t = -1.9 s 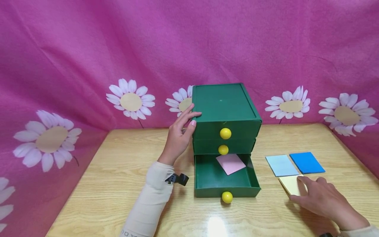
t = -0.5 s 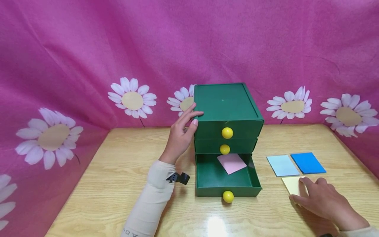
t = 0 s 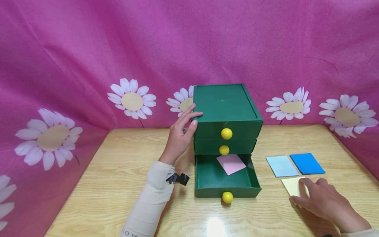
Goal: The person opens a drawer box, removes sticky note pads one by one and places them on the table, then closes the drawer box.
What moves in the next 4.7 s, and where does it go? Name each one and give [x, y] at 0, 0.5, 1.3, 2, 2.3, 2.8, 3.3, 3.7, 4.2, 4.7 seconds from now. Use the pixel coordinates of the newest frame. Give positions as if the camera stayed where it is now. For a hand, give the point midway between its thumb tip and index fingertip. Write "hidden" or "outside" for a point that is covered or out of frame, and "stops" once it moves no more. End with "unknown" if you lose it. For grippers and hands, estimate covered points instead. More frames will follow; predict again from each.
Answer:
right hand: [293, 187] [294, 187] [288, 181] [270, 172] [262, 170] [253, 167] [244, 168] [237, 168] [234, 167] [233, 166]

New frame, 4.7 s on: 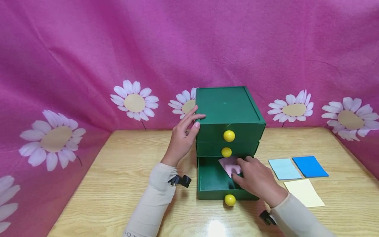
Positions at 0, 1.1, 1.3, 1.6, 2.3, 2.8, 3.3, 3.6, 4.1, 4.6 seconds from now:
right hand: [235, 168] [233, 170] [232, 171] [231, 172] [230, 169] [230, 169] [230, 170] [229, 170] [229, 172] [229, 174]

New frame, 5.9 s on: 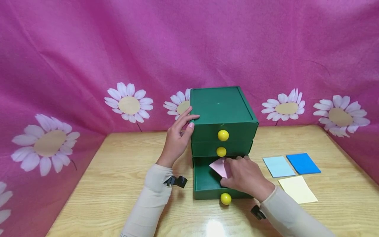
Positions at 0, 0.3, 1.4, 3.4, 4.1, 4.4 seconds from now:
pink sticky note pad: [220, 168] [221, 168] [224, 167] [248, 175] [257, 176] [260, 177]
right hand: [227, 173] [228, 174] [230, 172] [251, 179] [259, 180] [262, 181]

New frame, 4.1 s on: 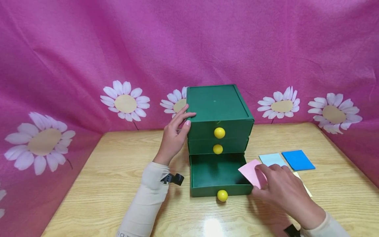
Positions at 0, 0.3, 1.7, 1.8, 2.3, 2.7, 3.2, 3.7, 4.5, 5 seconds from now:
pink sticky note pad: [253, 173] [257, 173] [266, 182] [266, 183] [265, 184] [265, 187] [264, 185] stops
right hand: [255, 177] [258, 177] [265, 188] [265, 189] [265, 192] [265, 197] [265, 198] [264, 198] [263, 194] [262, 184]

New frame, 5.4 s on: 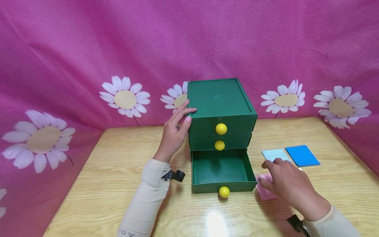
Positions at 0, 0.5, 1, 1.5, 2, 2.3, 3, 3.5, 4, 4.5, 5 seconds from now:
right hand: [260, 174] [246, 170] [236, 179] [231, 187] [226, 194] [224, 194] [222, 194] [222, 194] [221, 192] [219, 189] [217, 185]

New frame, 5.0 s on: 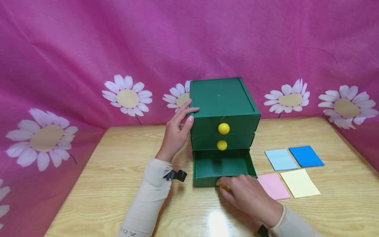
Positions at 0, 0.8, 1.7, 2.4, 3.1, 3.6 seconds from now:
green drawer with yellow knob: [224, 170] [223, 166] [222, 161] [221, 157] stops
right hand: [220, 185] [218, 176] [219, 167] [219, 163] [218, 161] [218, 159]

